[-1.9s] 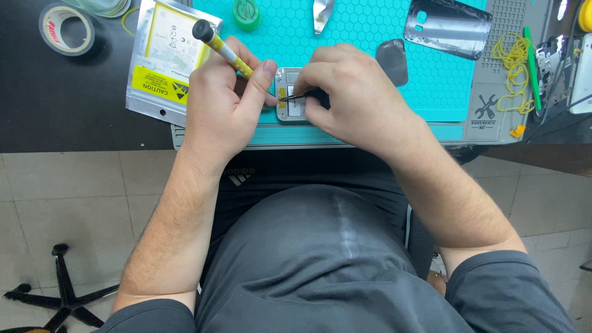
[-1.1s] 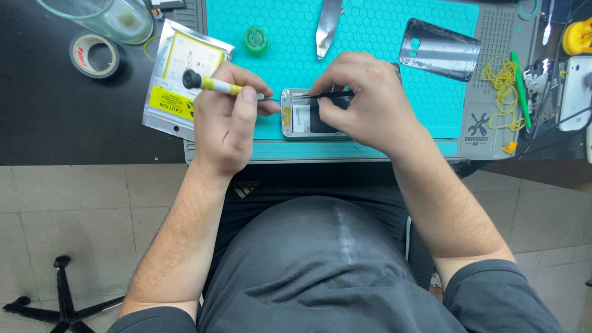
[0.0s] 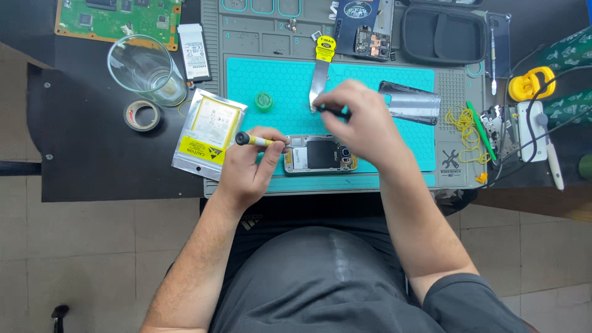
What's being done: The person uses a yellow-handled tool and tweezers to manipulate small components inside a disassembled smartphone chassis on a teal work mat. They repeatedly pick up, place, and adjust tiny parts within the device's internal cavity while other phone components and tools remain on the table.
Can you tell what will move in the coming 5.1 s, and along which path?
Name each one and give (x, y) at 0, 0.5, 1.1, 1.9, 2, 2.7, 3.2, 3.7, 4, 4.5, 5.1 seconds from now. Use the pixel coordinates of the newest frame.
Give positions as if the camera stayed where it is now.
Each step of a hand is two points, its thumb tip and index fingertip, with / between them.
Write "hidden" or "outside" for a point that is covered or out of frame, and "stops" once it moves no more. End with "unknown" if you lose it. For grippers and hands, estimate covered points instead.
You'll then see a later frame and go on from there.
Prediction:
yellow-handled precision screwdriver: (260, 142) (258, 135) (266, 137) (268, 137) (268, 137) (274, 139) (278, 146) (277, 143) (276, 142) (276, 140) (265, 139)
black tweezers: (331, 110) (314, 152) (312, 152) (332, 125) (327, 129) (288, 146) (292, 159) (292, 167) (289, 163) (316, 147) (302, 147)
left hand: (277, 141)/(283, 143) (273, 136)/(277, 142) (281, 138)/(279, 140) (283, 139)/(279, 140) (284, 139)/(280, 140) (283, 149)/(284, 136) (291, 147)/(285, 147) (293, 151)/(294, 140) (292, 149)/(288, 139) (296, 145)/(290, 138) (290, 139)/(280, 145)
right hand: (325, 113)/(315, 103) (311, 155)/(308, 150) (310, 156)/(308, 152) (307, 136)/(308, 115) (295, 138)/(298, 113) (282, 155)/(275, 134) (299, 162)/(278, 128) (311, 155)/(280, 136) (302, 159)/(282, 138) (322, 149)/(317, 143) (308, 144)/(318, 152)

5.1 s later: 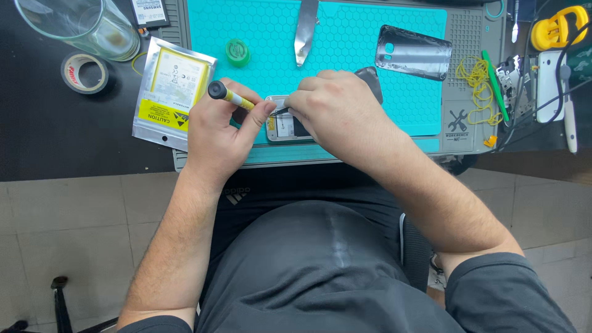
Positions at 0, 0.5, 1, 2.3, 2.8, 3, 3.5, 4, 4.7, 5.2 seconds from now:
yellow-handled precision screwdriver: (240, 101) (235, 98) (238, 101) hidden hidden hidden hidden (236, 104) (227, 100) (227, 101)
black tweezers: (287, 110) (283, 110) (283, 109) (255, 115) (253, 113) (251, 112) (252, 108) (322, 87) (280, 115) (280, 115)
left hand: (270, 101)/(259, 109) (269, 98)/(257, 108) (272, 102)/(259, 108) (262, 113)/(254, 109) (262, 116)/(260, 106) (265, 113)/(268, 93) (269, 107)/(258, 93) (274, 106)/(255, 109) (269, 101)/(250, 106) (270, 102)/(249, 107)
right hand: (293, 107)/(306, 117) (305, 110)/(308, 118) (294, 107)/(304, 114) (279, 114)/(275, 99) (272, 116)/(267, 91) (274, 112)/(267, 92) (275, 111)/(261, 87) (315, 95)/(312, 89) (284, 114)/(293, 113) (285, 115)/(292, 114)

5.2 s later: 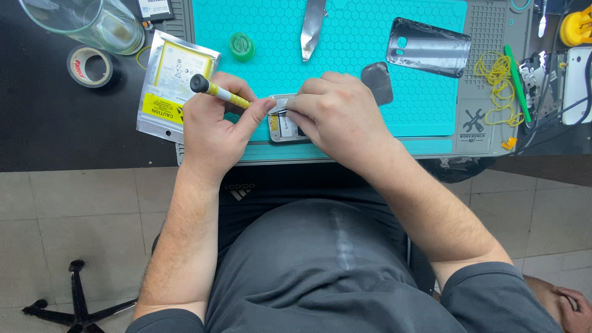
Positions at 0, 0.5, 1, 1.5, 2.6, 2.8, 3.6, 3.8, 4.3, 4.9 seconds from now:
yellow-handled precision screwdriver: (228, 96) (222, 97) (218, 93) (217, 93) (212, 91) (209, 91) (221, 95) (238, 108) (310, 131) (310, 128)
black tweezers: (283, 111) (284, 112) (286, 111) (285, 112) (291, 99) (298, 36) (318, 69) (331, 110) (339, 141) (321, 141)
left hand: (271, 98)/(250, 103) (265, 96)/(243, 100) (260, 92)/(239, 96) (259, 91)/(238, 95) (245, 84)/(240, 92) (231, 82)/(241, 75) (250, 92)/(253, 99) (265, 102)/(265, 113) (312, 142)/(330, 124) (307, 139)/(321, 124)
right hand: (287, 111)/(295, 110) (290, 109)/(290, 112) (292, 107)/(292, 110) (291, 106)/(293, 112) (292, 97)/(291, 100) (302, 37)/(302, 37) (308, 74)/(301, 63) (326, 112)/(317, 101) (311, 138)/(307, 111) (308, 140)/(307, 120)

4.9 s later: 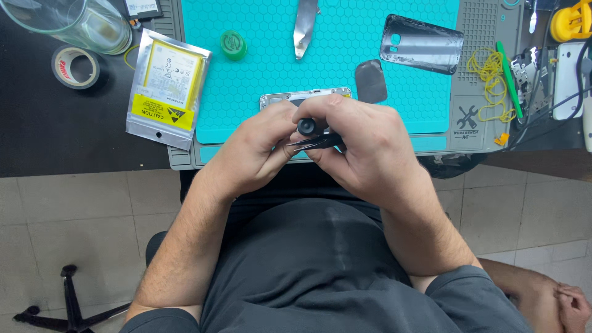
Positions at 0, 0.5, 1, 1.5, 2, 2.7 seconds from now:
black tweezers: (317, 142) (318, 140) (315, 154) (302, 149) (282, 154) (287, 141)
left hand: (303, 139)/(317, 124) (304, 140)/(316, 126) (311, 143)/(317, 131) (294, 140)/(293, 145) (298, 142)/(300, 144) (294, 143)/(308, 126)
right hand: (303, 140)/(302, 121) (311, 141)/(304, 117) (320, 156)/(300, 127) (308, 142)/(315, 133) (305, 143)/(286, 127) (303, 134)/(308, 129)

